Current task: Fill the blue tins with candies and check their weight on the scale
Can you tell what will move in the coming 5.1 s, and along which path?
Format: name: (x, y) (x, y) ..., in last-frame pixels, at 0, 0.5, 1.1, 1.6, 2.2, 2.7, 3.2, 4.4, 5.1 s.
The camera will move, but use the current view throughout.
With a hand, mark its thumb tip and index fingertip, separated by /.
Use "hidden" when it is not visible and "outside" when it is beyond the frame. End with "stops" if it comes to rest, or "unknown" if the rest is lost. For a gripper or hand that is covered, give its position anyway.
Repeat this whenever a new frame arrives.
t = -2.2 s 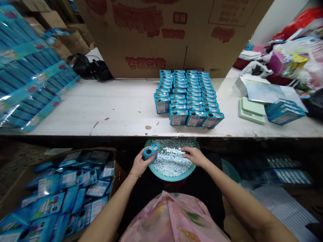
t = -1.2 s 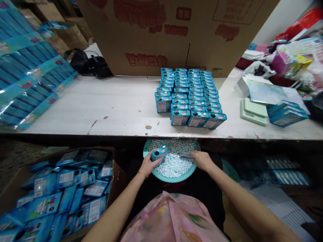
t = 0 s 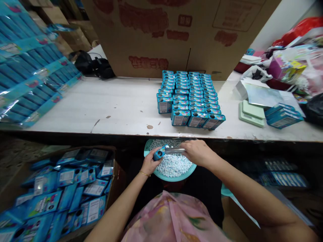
blue candy tin: (160, 153) (164, 154) (161, 153) (158, 155) (156, 124) (165, 111) stops
blue candy tin: hidden hidden hidden hidden hidden hidden hidden (135, 179) (148, 161)
narrow metal scoop: (175, 151) (175, 156) (174, 151) (177, 151) (189, 153) (183, 158) (175, 163) (192, 158) (175, 157)
left hand: (162, 158)/(161, 148) (166, 155)/(163, 151) (163, 158)/(162, 148) (159, 160)/(160, 149) (158, 126)/(155, 120) (96, 138)/(88, 135) (94, 178)/(85, 174) (133, 184)/(132, 174) (147, 159)/(142, 155)
right hand: (185, 152)/(184, 150) (177, 159)/(175, 155) (182, 154)/(179, 150) (186, 152)/(183, 149) (198, 158)/(194, 154) (188, 162)/(185, 159) (180, 167)/(180, 163) (196, 162)/(195, 158) (177, 158)/(175, 154)

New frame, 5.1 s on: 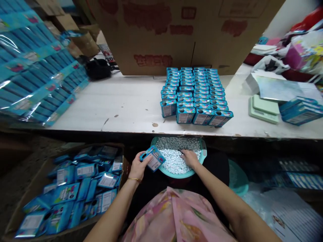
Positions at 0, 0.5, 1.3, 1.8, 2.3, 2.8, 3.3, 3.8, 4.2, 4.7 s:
blue candy tin: (153, 158) (156, 150) (166, 148) (169, 152) (164, 149) (166, 149) (168, 152) (161, 150) (168, 149) (164, 151)
narrow metal scoop: (180, 154) (179, 148) (184, 147) (180, 154) (178, 148) (181, 149) (180, 153) (178, 146) (175, 146) (181, 153)
left hand: (152, 156)/(147, 152) (159, 153)/(154, 147) (167, 152)/(164, 145) (167, 147)/(164, 147) (168, 153)/(165, 146) (169, 153)/(167, 145) (168, 149)/(165, 146) (165, 153)/(162, 146) (170, 153)/(168, 145) (165, 148)/(161, 144)
right hand: (181, 155)/(180, 151) (187, 152)/(184, 147) (194, 149)/(192, 147) (181, 156)/(179, 151) (187, 151)/(183, 147) (190, 150)/(189, 148) (183, 156)/(181, 153) (189, 149)/(185, 145) (182, 147)/(181, 148) (189, 154)/(187, 154)

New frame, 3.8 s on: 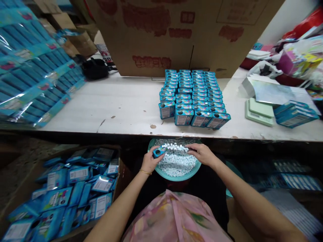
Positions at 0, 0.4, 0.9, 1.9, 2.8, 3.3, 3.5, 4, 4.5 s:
blue candy tin: (159, 153) (166, 151) (162, 153) (166, 152) (162, 153) (163, 153) (165, 153) (163, 153) (161, 152)
narrow metal scoop: (177, 148) (173, 149) (179, 155) (176, 149) (176, 155) (175, 152) (173, 153) (170, 153) (177, 151)
right hand: (187, 152)/(184, 147) (180, 150)/(179, 151) (187, 157)/(185, 156) (183, 151)/(182, 153) (182, 158)/(180, 153) (183, 154)/(181, 150) (182, 155)/(182, 155) (184, 155)/(178, 151) (189, 154)/(185, 150)

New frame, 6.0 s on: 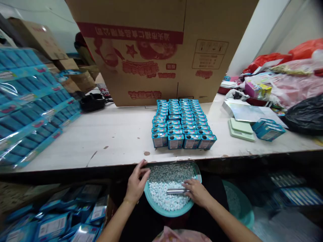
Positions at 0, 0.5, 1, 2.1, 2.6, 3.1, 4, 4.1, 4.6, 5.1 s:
blue candy tin: hidden hidden hidden outside (130, 225) (139, 234) (166, 182) (167, 183) (153, 181) (154, 182)
narrow metal scoop: (177, 192) (183, 193) (175, 189) (179, 189) (183, 183) (183, 183) (174, 174) (175, 174) (185, 180) (173, 181)
left hand: (148, 173)/(143, 161) (144, 218)/(145, 208) (126, 217)/(126, 210) outside/(38, 236) (130, 232)/(131, 220) outside/(145, 212) (171, 193)/(163, 170) (172, 193)/(164, 171) (161, 186)/(150, 172) (162, 188)/(153, 172)
right hand: (186, 189)/(182, 184) (188, 160)/(185, 157) (180, 180)/(174, 177) (185, 194)/(185, 191) (191, 186)/(190, 188) (191, 183)/(187, 183) (185, 171)/(182, 173) (184, 172)/(181, 174) (193, 178)/(190, 179) (182, 180)/(179, 180)

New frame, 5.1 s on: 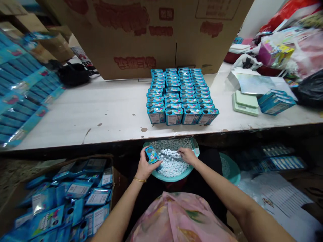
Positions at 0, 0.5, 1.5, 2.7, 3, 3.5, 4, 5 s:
blue candy tin: (152, 155) (163, 156) (157, 154) (155, 155) (160, 156) (160, 156) (161, 157) (150, 159)
narrow metal scoop: (171, 154) (170, 148) (171, 156) (183, 154) (172, 156) (170, 150) (169, 150) (174, 157)
left hand: (161, 161)/(151, 147) (168, 162)/(160, 145) (165, 160)/(155, 146) (163, 160)/(152, 147) (165, 159)/(156, 147) (166, 163)/(156, 147) (167, 164)/(158, 148) (158, 163)/(143, 150)
right hand: (180, 153)/(177, 153) (181, 147)/(178, 149) (178, 154)/(175, 155) (190, 151)/(187, 153) (176, 155)/(173, 155) (182, 149)/(177, 150) (177, 150)/(177, 152) (182, 156)/(176, 156)

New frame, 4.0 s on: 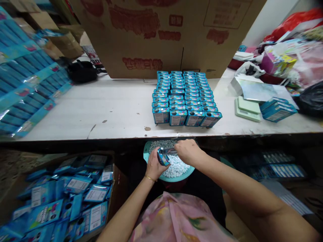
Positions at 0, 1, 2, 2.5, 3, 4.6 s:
blue candy tin: (163, 157) (152, 158) (149, 132) (156, 126) (162, 121) (162, 121)
narrow metal scoop: (171, 150) (174, 158) (185, 146) (178, 151) (181, 154) (181, 154)
teal basin of white candies: (171, 162) (171, 162) (171, 162) (171, 162) (172, 159) (42, 104)
left hand: (169, 163)/(160, 147) (160, 162)/(146, 148) (163, 136)/(141, 125) unknown
right hand: (180, 150)/(179, 152) (183, 157)/(177, 157) (197, 148)/(190, 145) (191, 154)/(184, 151) (195, 151)/(194, 149) (93, 101)/(99, 97)

